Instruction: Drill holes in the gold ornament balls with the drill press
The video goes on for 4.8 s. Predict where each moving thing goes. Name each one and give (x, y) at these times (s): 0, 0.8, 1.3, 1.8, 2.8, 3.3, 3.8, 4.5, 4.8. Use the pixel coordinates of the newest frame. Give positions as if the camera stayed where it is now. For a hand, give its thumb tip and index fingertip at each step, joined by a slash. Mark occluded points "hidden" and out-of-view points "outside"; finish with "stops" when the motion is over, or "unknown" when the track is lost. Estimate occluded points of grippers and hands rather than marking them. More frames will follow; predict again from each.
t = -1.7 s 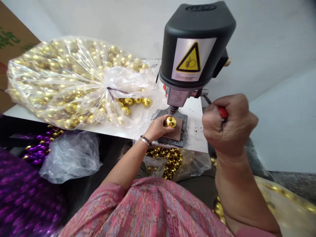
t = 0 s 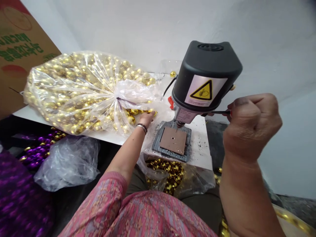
drill press lever with red grip: (223, 113) (223, 115) (222, 115) (220, 117) (214, 129) (223, 114) (221, 117) stops
gold ornament ball: (152, 113) (160, 129) (174, 136) (178, 138) (175, 138) (174, 141) (185, 155) hidden hidden
gold ornament ball: hidden hidden hidden hidden hidden hidden hidden (137, 116) (174, 173)
left hand: (154, 111)/(153, 112) (162, 125)/(160, 124) (174, 138)/(171, 128) (176, 143)/(176, 128) (175, 142)/(176, 130) (173, 144)/(175, 132) (169, 141)/(170, 136) (139, 123)/(137, 114) (171, 182)/(176, 164)
right hand: (238, 99)/(232, 110) (237, 102)/(231, 111) (240, 103)/(232, 111) (233, 111)/(229, 117) (210, 136)/(208, 137) (241, 98)/(234, 112) (234, 108)/(232, 118) (232, 103)/(236, 115) (231, 104)/(241, 113)

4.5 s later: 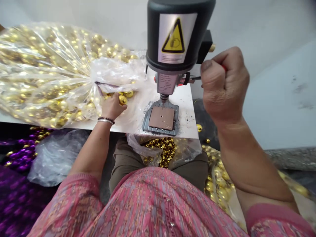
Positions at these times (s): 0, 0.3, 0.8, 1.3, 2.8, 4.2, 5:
drill press lever with red grip: (198, 78) (199, 78) (198, 79) (199, 77) (205, 86) (200, 78) (198, 80)
gold ornament ball: (121, 99) (164, 147) (130, 151) (150, 133) (163, 112) (162, 114) hidden
left hand: (125, 106)/(121, 98) (162, 155)/(167, 139) (132, 156)/(133, 149) (151, 136)/(153, 123) (166, 118)/(164, 109) (165, 120)/(164, 110) (124, 97)/(121, 94)
right hand: (206, 57)/(212, 73) (204, 57)/(216, 70) (197, 52)/(217, 65) (200, 55)/(216, 68) (193, 81)/(203, 87) (216, 62)/(210, 76) (207, 69)/(205, 78)

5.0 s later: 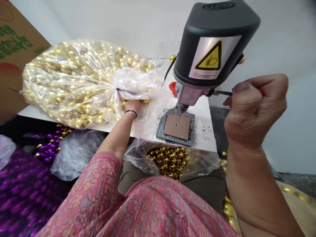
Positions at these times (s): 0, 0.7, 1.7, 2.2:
drill press lever with red grip: (228, 93) (225, 94) (229, 88) (232, 84)
gold ornament ball: hidden (149, 108) (175, 119) (178, 121)
left hand: (140, 102)/(137, 99) (152, 108)/(151, 108) (177, 123)/(173, 116) (180, 127)/(179, 119)
right hand: (241, 83)/(236, 92) (239, 85)/(233, 92) (242, 60)/(260, 75) (251, 47)/(262, 66)

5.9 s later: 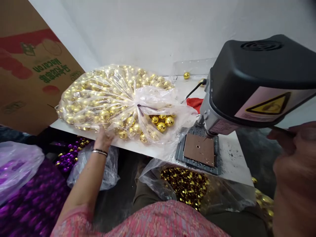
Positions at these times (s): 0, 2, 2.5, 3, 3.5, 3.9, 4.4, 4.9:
drill press lever with red grip: hidden (279, 131) (276, 131) (282, 126) (272, 107) (272, 105) (269, 105) (279, 130)
gold ornament ball: hidden (170, 132) (178, 143) (186, 144) (193, 140) (194, 139) (199, 141) (200, 142)

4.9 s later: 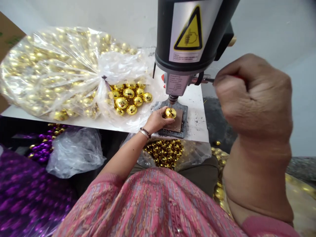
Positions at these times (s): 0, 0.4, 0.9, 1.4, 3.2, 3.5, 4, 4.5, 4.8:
drill press lever with red grip: (211, 80) (208, 86) (209, 95) (210, 84) (210, 82) (210, 82) (211, 80) stops
gold ornament ball: (121, 103) (121, 103) (121, 103) (121, 103) (126, 97) (135, 108) (159, 113) (164, 113) (170, 114)
left hand: (174, 120)/(172, 110) (174, 121)/(172, 110) (174, 121)/(172, 112) (174, 122)/(172, 112) (134, 101)/(123, 90) (135, 106)/(133, 98) (163, 116)/(162, 108) (167, 119)/(165, 109) (168, 121)/(170, 107)
right hand: (220, 77)/(216, 84) (207, 86)/(210, 105) (206, 97)/(198, 99) (218, 81)/(210, 91) (230, 65)/(214, 84) (231, 66)/(215, 84) (231, 59)/(215, 84) (226, 65)/(218, 85) (224, 67)/(217, 86)

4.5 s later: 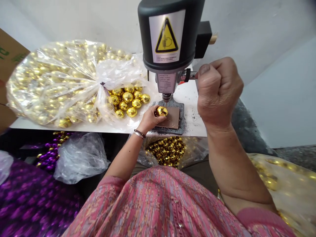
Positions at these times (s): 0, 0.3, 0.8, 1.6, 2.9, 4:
drill press lever with red grip: (197, 76) (197, 76) (195, 79) (197, 91) (198, 76) (198, 75)
gold ornament ball: hidden hidden hidden (126, 114) (131, 111) (162, 112)
left hand: (165, 117)/(163, 109) (167, 120)/(167, 106) (170, 119)/(169, 107) (169, 119)/(169, 108) (134, 115)/(131, 105) (165, 113)/(166, 112)
right hand: (203, 62)/(202, 80) (202, 64)/(201, 82) (201, 69)/(196, 84) (194, 96)/(192, 99) (212, 50)/(209, 74) (204, 50)/(205, 75)

